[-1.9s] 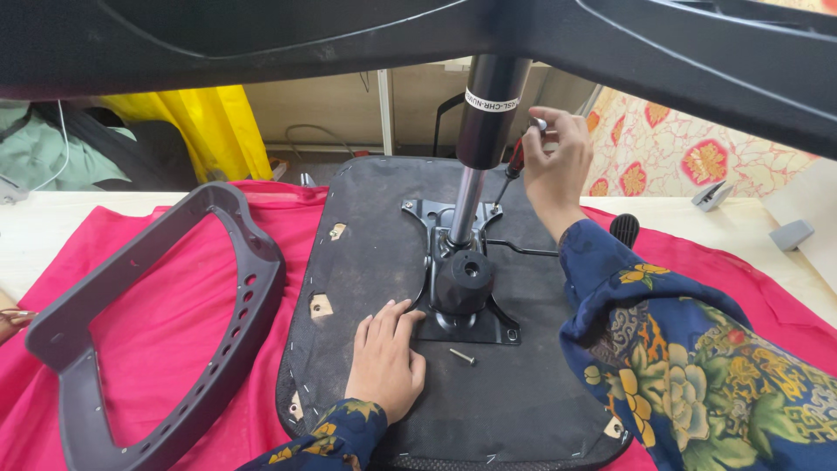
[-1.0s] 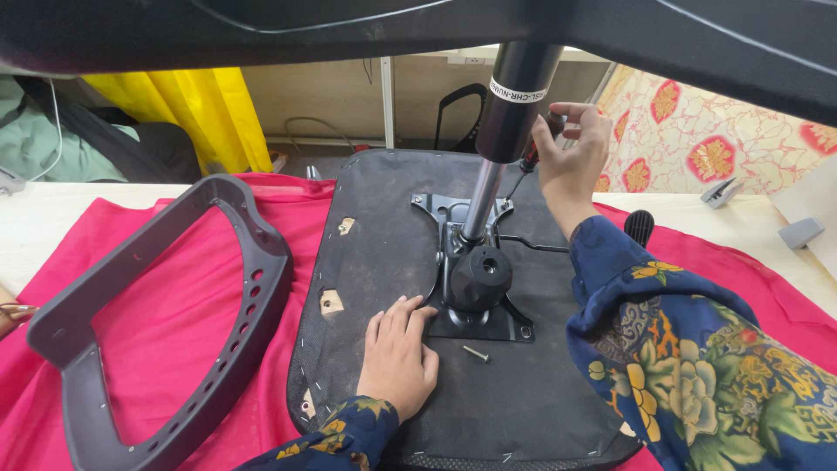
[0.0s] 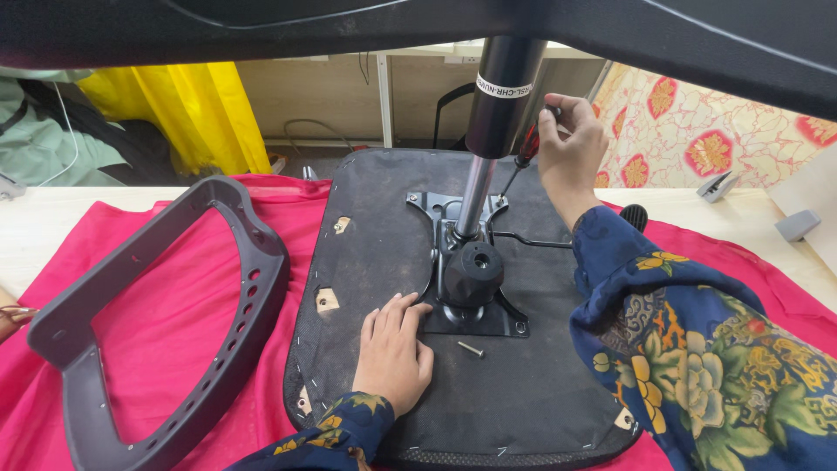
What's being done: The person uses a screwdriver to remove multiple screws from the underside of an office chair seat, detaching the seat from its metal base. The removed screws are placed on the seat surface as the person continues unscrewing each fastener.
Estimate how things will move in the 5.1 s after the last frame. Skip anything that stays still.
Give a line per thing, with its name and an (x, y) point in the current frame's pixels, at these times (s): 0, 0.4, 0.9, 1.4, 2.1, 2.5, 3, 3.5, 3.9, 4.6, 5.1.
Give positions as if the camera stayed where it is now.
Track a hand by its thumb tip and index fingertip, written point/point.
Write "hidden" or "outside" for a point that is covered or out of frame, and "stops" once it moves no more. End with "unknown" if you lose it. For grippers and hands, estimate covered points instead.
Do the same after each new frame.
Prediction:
right hand: (546, 110)/(547, 101) (542, 109)/(546, 103) (535, 112)/(538, 106) (534, 114)/(540, 111) (543, 116)/(547, 107) (534, 112)/(543, 109) (528, 115)/(530, 105) (530, 116)/(535, 102) (524, 114)/(528, 103) (528, 114)/(531, 106) (537, 111)/(538, 102)

